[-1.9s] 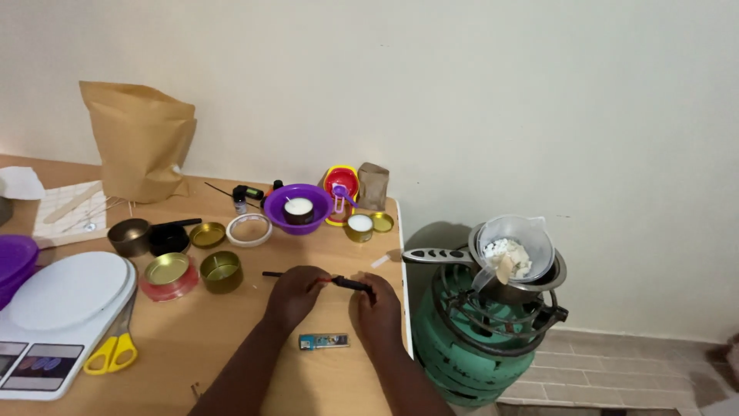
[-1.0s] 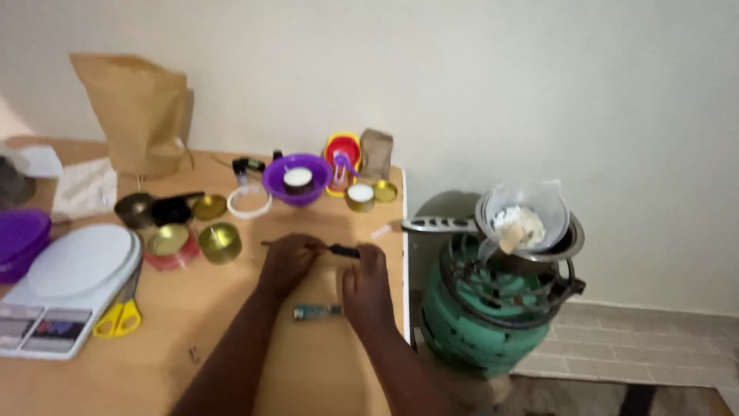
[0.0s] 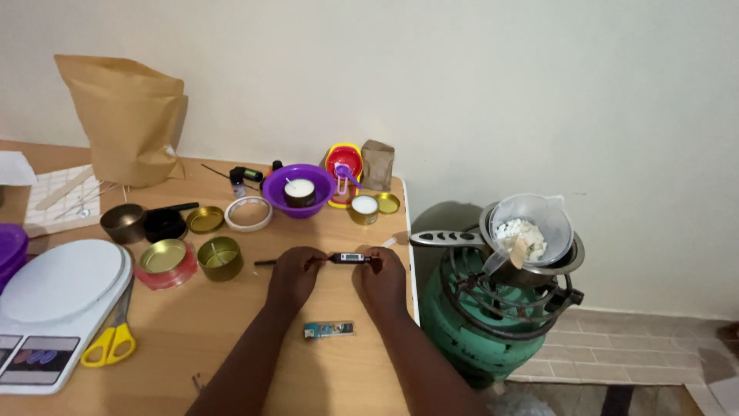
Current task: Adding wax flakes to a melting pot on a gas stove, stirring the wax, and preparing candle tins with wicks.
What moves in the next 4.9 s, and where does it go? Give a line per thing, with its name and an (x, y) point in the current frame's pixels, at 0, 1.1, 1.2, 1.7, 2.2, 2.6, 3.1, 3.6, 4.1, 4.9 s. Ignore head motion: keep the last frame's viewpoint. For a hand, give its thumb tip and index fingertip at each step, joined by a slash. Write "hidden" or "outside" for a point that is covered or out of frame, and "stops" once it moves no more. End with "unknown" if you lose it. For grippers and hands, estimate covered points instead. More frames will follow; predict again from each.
long black probe thermometer: (315, 260) (294, 250) stops
small blue lighter: (328, 329) (364, 276) (359, 277) (319, 269) (310, 259) (303, 266) stops
gold tin filled with white wax: (364, 209) (364, 209) (364, 209) (364, 209) (364, 209) (364, 209) (366, 208) (335, 272) (332, 266) (344, 275)
gold tin lid: (387, 203) (387, 203) (387, 203) (387, 203) (387, 203) (387, 203) (387, 203) (387, 203) (373, 219) (375, 277)
left hand: (321, 262)/(326, 258) (361, 292)/(360, 272) (351, 282)/(359, 273) (316, 273)/(314, 278) (320, 269)/(304, 255) (375, 222)/(355, 189) (377, 216)/(355, 187) (340, 287)/(330, 253) (339, 280)/(321, 245) (353, 293)/(337, 251)
right hand: (367, 266)/(362, 258) (368, 283)/(363, 273) (372, 283)/(358, 270) (371, 287)/(365, 271) (375, 284)/(368, 280) (375, 282)/(368, 278) (375, 280)/(369, 280) (371, 243)/(371, 224) (367, 230)/(367, 233) (385, 276)/(382, 266)

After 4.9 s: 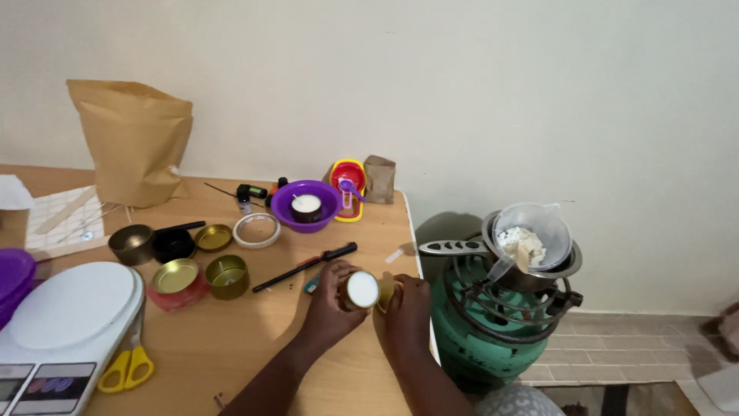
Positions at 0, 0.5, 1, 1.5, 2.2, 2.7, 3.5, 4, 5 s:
gold tin filled with white wax: (359, 290) (355, 282) (360, 285) (360, 285) (367, 292) (369, 290) stops
gold tin lid: (387, 291) (380, 302) (384, 303) (382, 303) (387, 304) stops
left hand: (369, 307)/(352, 266) (364, 301)/(342, 269) (366, 298)/(346, 272) (372, 305)/(345, 273) (382, 315)/(350, 280) (384, 313)/(364, 272) (376, 312)/(364, 271) (377, 312)/(364, 269) (383, 319)/(364, 269)
right hand: (398, 290)/(395, 280) (372, 318)/(385, 291) (377, 313)/(386, 287) (372, 313)/(384, 296) (356, 318)/(382, 276) (360, 312)/(386, 276) (360, 315)/(386, 277) (358, 313)/(382, 279) (360, 311)/(389, 273)

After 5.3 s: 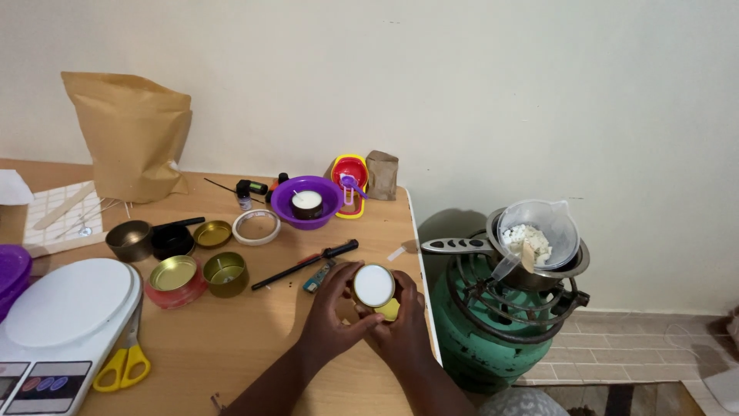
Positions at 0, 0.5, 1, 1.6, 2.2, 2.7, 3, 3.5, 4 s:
gold tin filled with white wax: (373, 287) (377, 278) (370, 288) (375, 291) (380, 281) (375, 280) (375, 280) (365, 284) (362, 301)
left hand: (381, 316)/(364, 264) (367, 302)/(361, 264) (374, 312)/(362, 266) (378, 313)/(367, 268) (382, 311)/(364, 269) (371, 296)/(366, 282) (369, 300)/(366, 279) (369, 297)/(361, 275) (339, 275)/(352, 286)
right hand: (360, 312)/(391, 273) (367, 299)/(394, 265) (363, 306)/(384, 270) (371, 309)/(387, 275) (387, 294)/(377, 274) (386, 293)/(374, 279) (379, 297)/(375, 274) (368, 299)/(366, 273) (347, 324)/(370, 276)

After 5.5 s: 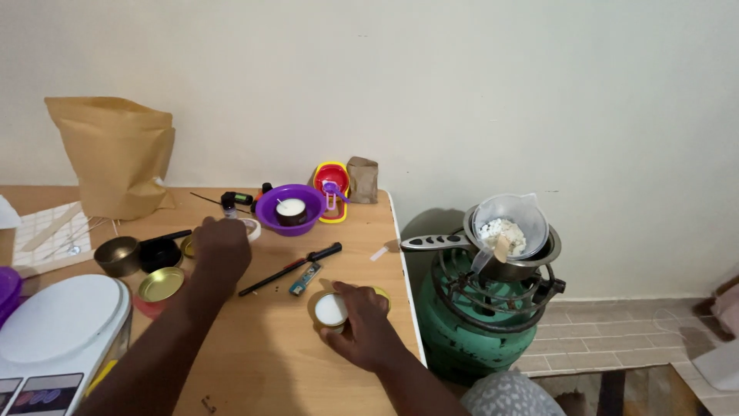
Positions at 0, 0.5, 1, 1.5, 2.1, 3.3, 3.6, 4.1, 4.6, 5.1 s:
roll of white tape: (242, 230) (343, 277) (334, 294) (334, 296) (336, 300) (315, 287) (310, 284) (316, 287) (305, 279) (310, 282)
left hand: (230, 234)/(233, 238) (316, 301)/(321, 306) (320, 318)/(332, 315) (329, 324)/(329, 332) (330, 328)/(338, 324) (328, 321)/(330, 294) (327, 320)/(329, 291) (329, 324)/(339, 293) (324, 312)/(326, 284) (313, 318)/(333, 291)
right hand: (323, 332)/(334, 286) (336, 285)/(363, 245) (342, 304)/(354, 264) (342, 308)/(352, 279) (353, 309)/(355, 275) (333, 304)/(341, 295) (330, 307)/(328, 299) (346, 303)/(343, 307) (333, 303)/(333, 292) (338, 306)/(338, 310)

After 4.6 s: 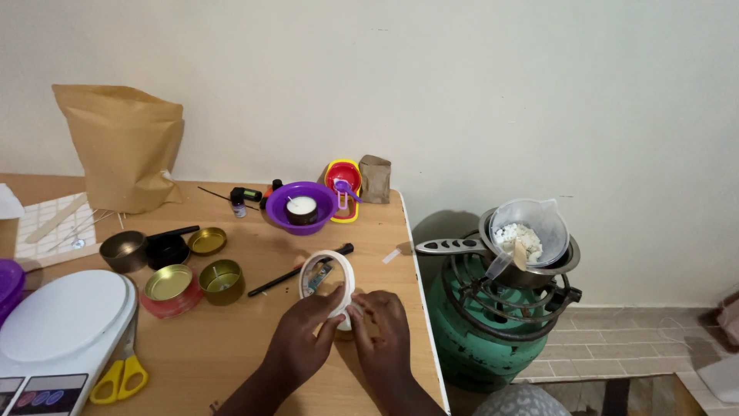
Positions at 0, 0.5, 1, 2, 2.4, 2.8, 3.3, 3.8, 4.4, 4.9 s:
roll of white tape: (327, 284) (330, 287) (330, 286) (330, 287) (322, 284) (314, 282) (328, 293) (332, 302) (315, 286) (314, 279)
short strip of white tape: hidden hidden hidden hidden hidden (337, 309) (352, 303) (357, 301) (344, 303) (348, 307)
left hand: (339, 316)/(343, 287) (329, 323)/(350, 295) (328, 319)/(351, 293) (332, 318)/(348, 291) (329, 316)/(339, 288) (322, 311)/(329, 282) (335, 311)/(346, 283) (337, 309)/(349, 294) (334, 303)/(333, 294) (339, 305)/(334, 295)
right hand: (352, 309)/(352, 297) (356, 311)/(356, 315) (356, 314)/(357, 315) (356, 312)/(354, 311) (352, 313)/(350, 315) (343, 318)/(345, 320) (365, 303)/(361, 309) (371, 301)/(370, 300) (356, 315)/(354, 318) (345, 313)/(349, 302)

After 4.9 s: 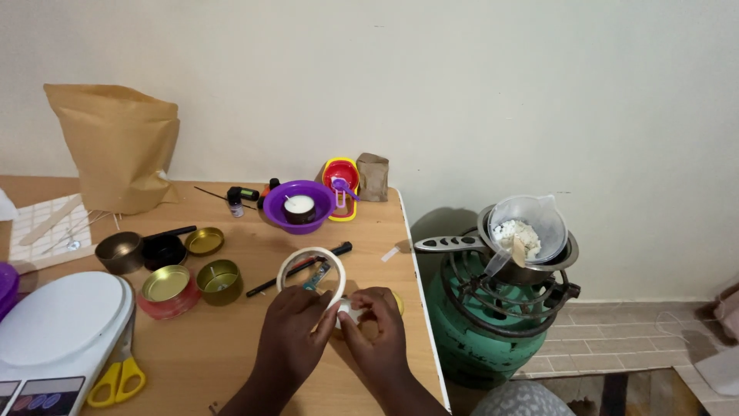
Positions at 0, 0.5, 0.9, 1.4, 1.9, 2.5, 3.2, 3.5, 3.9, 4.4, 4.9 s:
roll of white tape: (312, 280) (320, 283) (317, 281) (317, 280) (312, 281) (313, 284) (328, 295) (334, 298) (300, 263) (269, 280) (269, 280)
short strip of white tape: (346, 307) (355, 313) (352, 315) (351, 311) (349, 308) (352, 316) (341, 320) (342, 320) (298, 364) (364, 293) (345, 307)
left hand: (337, 305)/(333, 295) (340, 311)/(345, 298) (339, 312)/(337, 310) (342, 314)/(343, 297) (339, 313)/(335, 297) (340, 313)/(339, 297) (336, 313)/(348, 301) (338, 313)/(349, 308) (296, 281)/(306, 263) (329, 296)/(325, 283) (340, 306)/(338, 304)
right hand: (343, 313)/(348, 302) (351, 308)/(352, 311) (350, 312)/(351, 311) (350, 307)/(349, 308) (345, 312)/(348, 307) (342, 311)/(343, 307) (343, 317)/(340, 315) (345, 321)/(344, 322) (300, 368)/(299, 365) (368, 297)/(356, 292) (356, 307)/(345, 310)

